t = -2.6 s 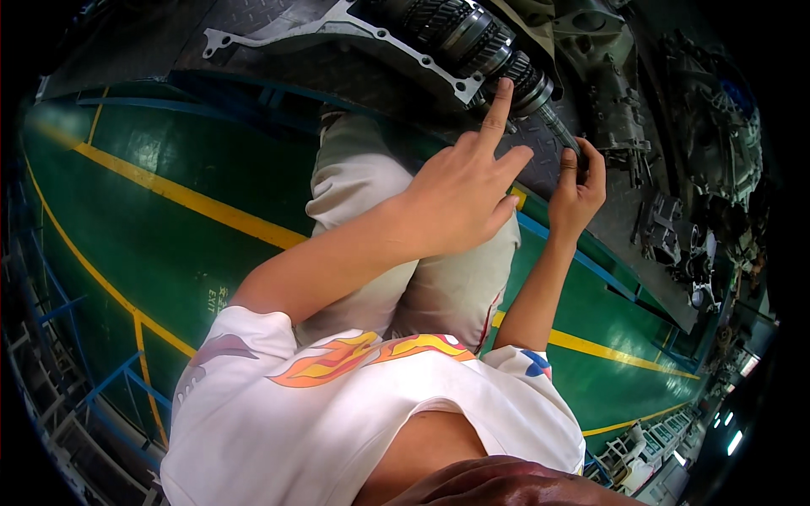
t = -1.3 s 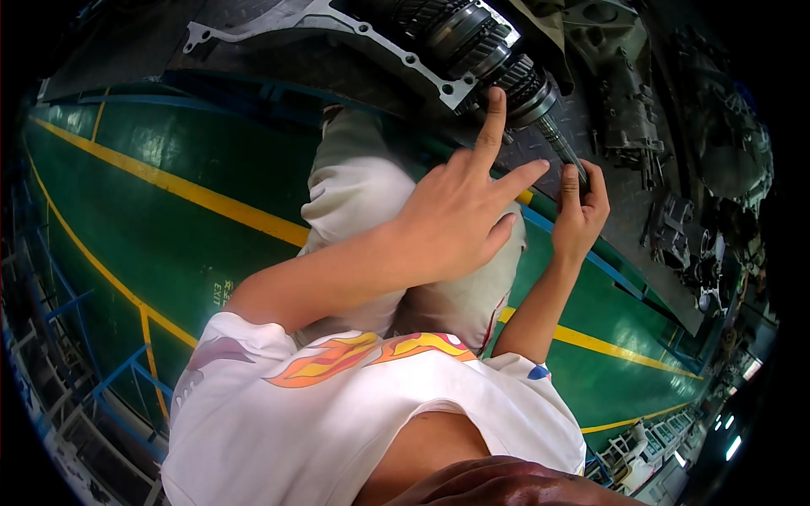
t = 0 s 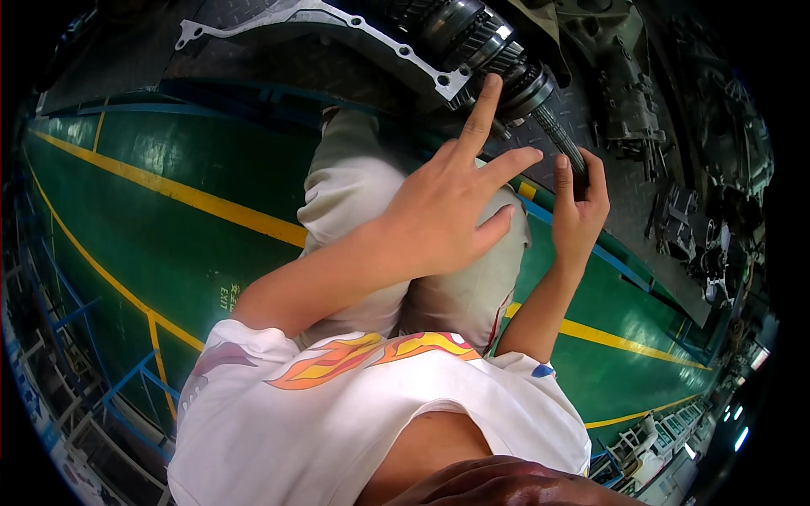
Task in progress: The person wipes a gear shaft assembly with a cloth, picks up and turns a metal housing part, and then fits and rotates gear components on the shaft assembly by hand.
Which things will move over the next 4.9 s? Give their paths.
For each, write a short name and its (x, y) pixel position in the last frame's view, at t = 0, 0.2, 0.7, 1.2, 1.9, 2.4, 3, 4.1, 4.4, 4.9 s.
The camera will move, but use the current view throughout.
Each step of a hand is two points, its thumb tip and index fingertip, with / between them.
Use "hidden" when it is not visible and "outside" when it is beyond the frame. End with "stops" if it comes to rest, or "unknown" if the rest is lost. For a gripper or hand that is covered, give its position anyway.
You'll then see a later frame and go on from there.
steel transmission gear shaft assembly: (476, 38) (476, 37) (473, 41) (462, 38) (451, 36) (436, 37) (466, 26) (451, 29) (477, 15) (507, 48)
left hand: (501, 210)/(539, 160) (500, 207)/(538, 158) (489, 212)/(529, 168) (480, 208)/(515, 162) (496, 186)/(519, 139) (494, 193)/(515, 145) (496, 197)/(523, 151) (487, 223)/(491, 188) (496, 196)/(514, 162) (517, 80)/(537, 36)
right hand: (566, 154)/(564, 162) (562, 153)/(567, 159) (562, 159)/(562, 171) (561, 158)/(556, 169) (570, 155)/(552, 185) (553, 168)/(546, 174) (569, 140)/(582, 123) (564, 143)/(574, 133) (582, 110)/(595, 101) (569, 128)/(581, 119)

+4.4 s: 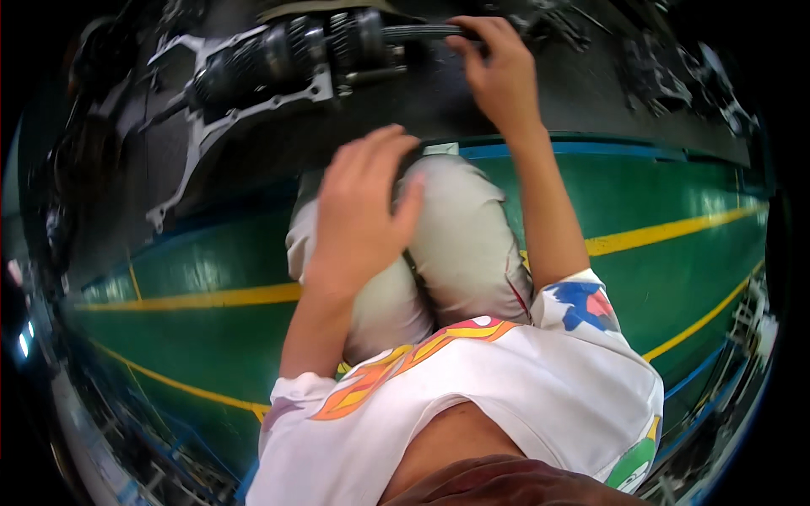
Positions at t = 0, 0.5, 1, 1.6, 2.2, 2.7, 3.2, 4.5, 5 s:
steel transmission gear shaft assembly: (294, 51) (338, 51) (293, 71) (289, 74) (287, 72) (277, 74) stops
left hand: (409, 179)/(402, 140) (364, 69)/(345, 22) (363, 74)/(354, 29) (353, 85)/(360, 41) (351, 90)/(352, 25) (429, 161)/(457, 122) (443, 200)/(441, 174) (518, 186)/(512, 160) (516, 202)/(514, 189)
right hand: (444, 40)/(447, 23) (446, 66)/(448, 49) (439, 69)/(442, 57) (444, 70)/(446, 54) (441, 80)/(445, 51) (402, 194)/(405, 149) (468, 204)/(464, 192) (499, 182)/(504, 129) (501, 185)/(493, 146)

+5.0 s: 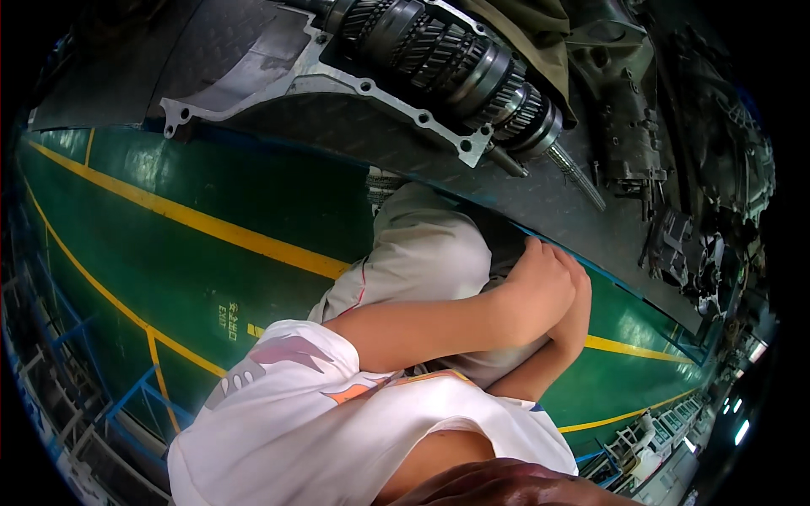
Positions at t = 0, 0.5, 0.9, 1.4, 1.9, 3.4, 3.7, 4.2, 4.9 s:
left hand: (534, 300)/(537, 288) (538, 311)/(547, 292) (505, 312)/(528, 286) (464, 153)/(476, 97) (472, 107)/(490, 84) (488, 241)/(522, 234) (492, 258)/(517, 241) (461, 289)/(475, 253) (462, 289)/(483, 248)
right hand: (532, 282)/(544, 247) (541, 281)/(548, 247) (532, 285)/(537, 246) (437, 318)/(436, 285) (451, 295)/(449, 263) (531, 255)/(535, 245) (517, 262)/(522, 253) (485, 276)/(490, 248) (499, 280)/(499, 252)

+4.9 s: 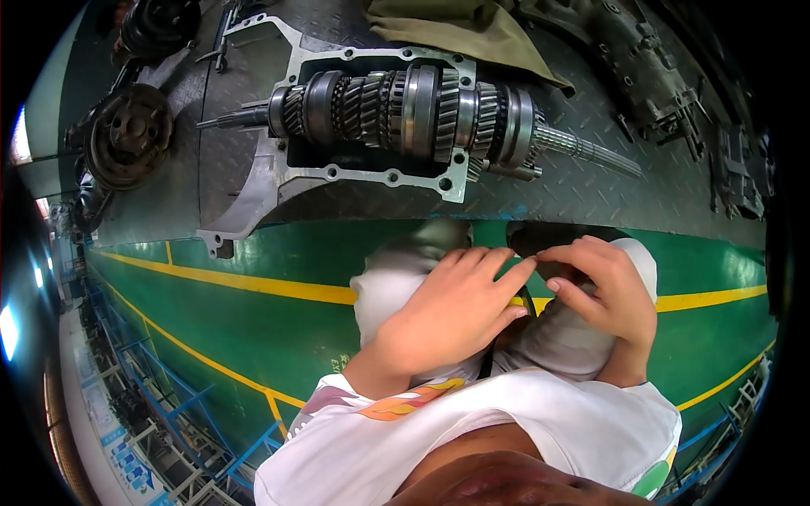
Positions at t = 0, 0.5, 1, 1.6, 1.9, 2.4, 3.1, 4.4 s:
left hand: (518, 311)/(529, 262) (519, 316)/(530, 265) (527, 319)/(538, 270) (532, 317)/(538, 269) (532, 314)/(524, 285) (540, 300)/(525, 278) (515, 288)/(517, 272) (524, 282)/(529, 257)
right hand: (554, 290)/(547, 260) (569, 287)/(561, 256) (586, 271)/(578, 240) (569, 269)/(559, 248) (550, 275)/(534, 261) (546, 267)/(533, 258) (539, 271)/(527, 255) (549, 285)/(538, 272)

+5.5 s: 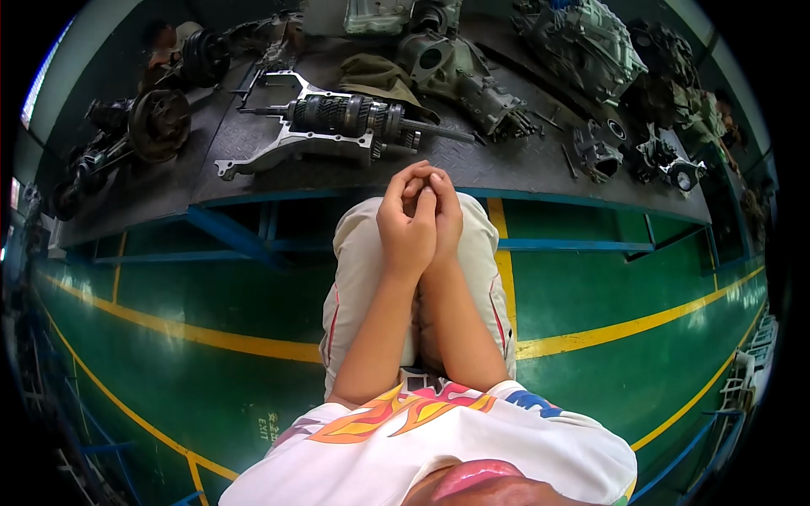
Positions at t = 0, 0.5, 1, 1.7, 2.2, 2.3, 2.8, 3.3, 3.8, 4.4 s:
left hand: (428, 190)/(425, 167) (426, 184)/(428, 164) (426, 188)/(429, 166) (428, 205)/(439, 183) (428, 207)/(433, 175) (428, 207)/(432, 175) (431, 211)/(437, 177) stops
right hand: (433, 181)/(412, 178) (431, 175)/(411, 175) (433, 176)/(414, 176) (437, 187)/(419, 188) (436, 191)/(419, 193) (436, 191)/(419, 194) (437, 196)/(420, 196) stops

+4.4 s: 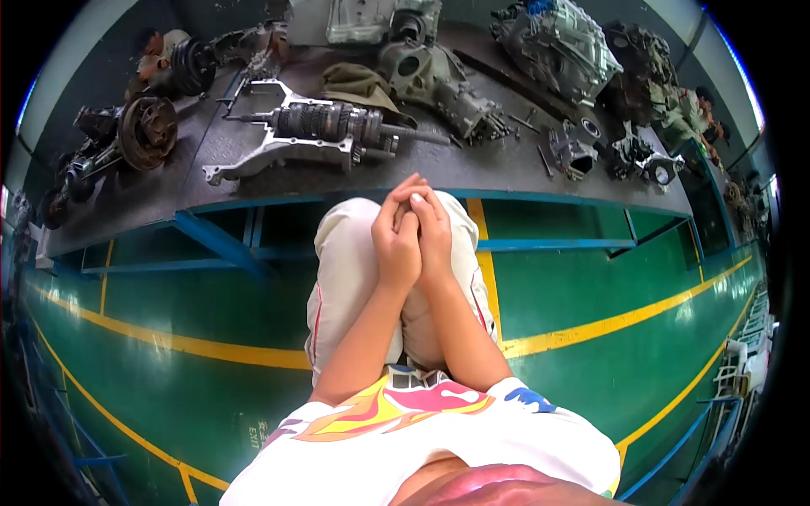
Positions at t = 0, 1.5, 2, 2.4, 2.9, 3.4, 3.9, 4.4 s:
steel transmission gear shaft assembly: (332, 124) (332, 124) (332, 124) (332, 124) (332, 124) (332, 124) (338, 133) (344, 142)
left hand: (409, 211)/(416, 180) (395, 212)/(407, 191) (399, 212)/(412, 190) (401, 214)/(413, 192) (401, 216)/(412, 193) (404, 215)/(414, 193) (381, 116)/(380, 93) (351, 123)/(356, 103)
right hand: (414, 199)/(397, 203) (399, 205)/(383, 210) (405, 206)/(389, 208) (408, 205)/(390, 208) (407, 206)/(390, 210) (409, 205)/(390, 208) (401, 125)/(404, 115) (409, 145)/(417, 143)

